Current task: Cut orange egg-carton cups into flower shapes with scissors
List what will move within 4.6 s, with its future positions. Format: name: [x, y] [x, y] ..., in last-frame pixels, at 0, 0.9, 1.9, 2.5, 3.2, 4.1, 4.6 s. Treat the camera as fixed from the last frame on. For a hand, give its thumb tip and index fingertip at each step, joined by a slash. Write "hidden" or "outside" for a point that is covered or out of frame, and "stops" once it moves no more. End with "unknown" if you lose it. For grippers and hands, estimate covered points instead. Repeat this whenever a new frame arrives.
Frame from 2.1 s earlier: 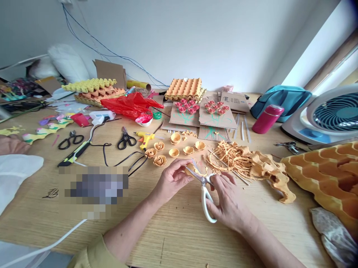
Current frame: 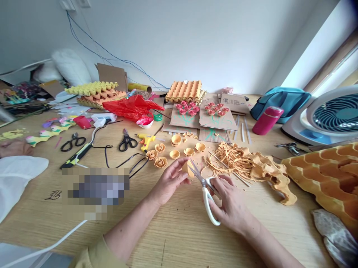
white-handled scissors: [206, 191] [205, 195] [217, 187] [209, 191] [205, 194] [215, 185] [214, 186]
left hand: [188, 173]/[190, 160] [194, 180]/[189, 166] [184, 170]/[193, 162] [190, 175]/[190, 161] [195, 180]/[188, 168] [181, 166]/[189, 158] [184, 170]/[189, 160]
right hand: [207, 197]/[213, 198] [203, 202]/[213, 204] [213, 192]/[214, 196] [205, 195]/[213, 201] [202, 201]/[213, 204] [210, 190]/[214, 197] [210, 190]/[214, 198]

